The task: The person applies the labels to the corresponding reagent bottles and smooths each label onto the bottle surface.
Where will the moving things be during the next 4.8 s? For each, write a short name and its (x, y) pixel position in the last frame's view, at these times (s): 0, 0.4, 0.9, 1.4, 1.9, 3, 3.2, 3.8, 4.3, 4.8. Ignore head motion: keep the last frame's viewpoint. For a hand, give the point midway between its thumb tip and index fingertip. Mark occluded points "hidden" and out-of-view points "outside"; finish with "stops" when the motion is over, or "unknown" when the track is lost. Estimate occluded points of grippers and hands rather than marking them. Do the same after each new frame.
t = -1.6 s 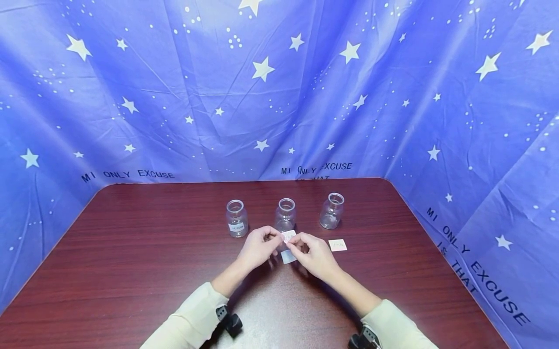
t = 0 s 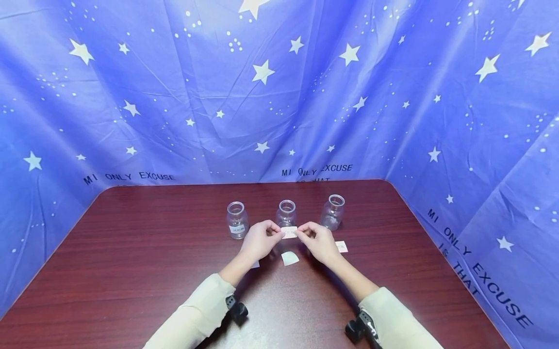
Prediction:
left hand: (286, 235) (285, 233) (284, 232) (284, 231) (284, 230) (282, 228) stops
right hand: (301, 234) (299, 232) (299, 230) (299, 230) (299, 230) (300, 221) stops

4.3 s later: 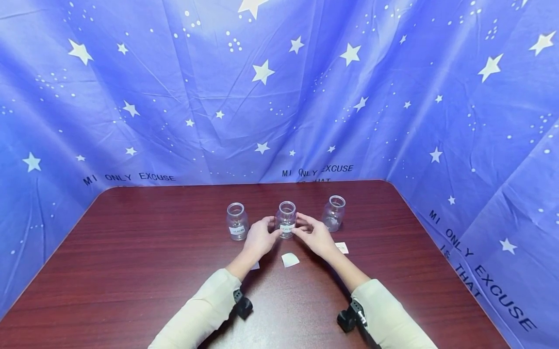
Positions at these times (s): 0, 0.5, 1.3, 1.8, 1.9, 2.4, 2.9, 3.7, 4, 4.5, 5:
left hand: (282, 225) (283, 226) (282, 223) (284, 231) (288, 234) (309, 244) (331, 250) (338, 251) (339, 252) (340, 253) (334, 248)
right hand: (298, 223) (299, 224) (299, 221) (305, 224) (308, 226) (329, 233) (346, 242) (348, 250) (348, 251) (346, 252) (343, 249)

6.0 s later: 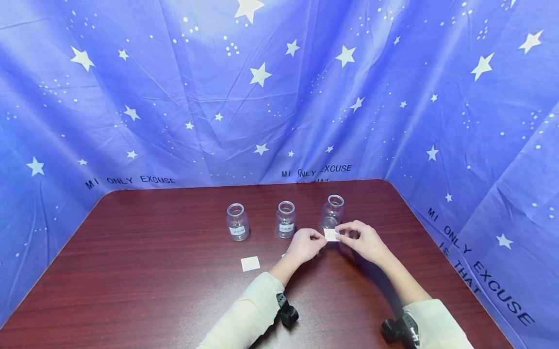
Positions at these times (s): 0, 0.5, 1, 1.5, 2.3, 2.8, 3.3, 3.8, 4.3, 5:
white adhesive label: (332, 235) (328, 235) (327, 235) (327, 236) (328, 236) (331, 235) (336, 231) (347, 226) stops
white label backing paper: hidden hidden hidden hidden hidden (329, 238) (332, 236) (337, 236) (334, 249) (333, 251)
left hand: (329, 243) (332, 241) (331, 239) (331, 239) (332, 239) (331, 240) (332, 242) (335, 245) (332, 255) (330, 261)
right hand: (341, 235) (335, 240) (333, 239) (333, 239) (333, 238) (342, 235) (349, 230) (363, 225) (364, 226) (360, 228)

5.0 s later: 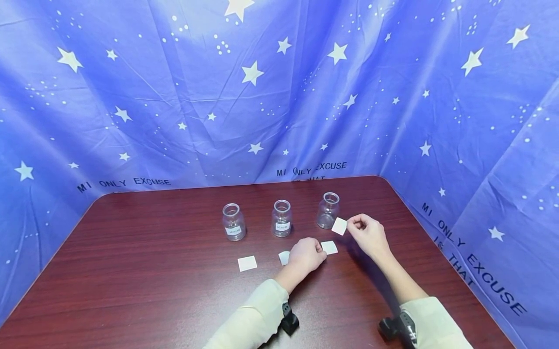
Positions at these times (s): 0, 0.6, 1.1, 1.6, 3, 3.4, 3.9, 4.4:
white adhesive label: (340, 226) (337, 227) (331, 229) (328, 229) (329, 225) stops
left hand: (326, 258) (325, 248) (329, 233) (328, 228) stops
right hand: (355, 225) (351, 225) (344, 227) (336, 231) (342, 225) stops

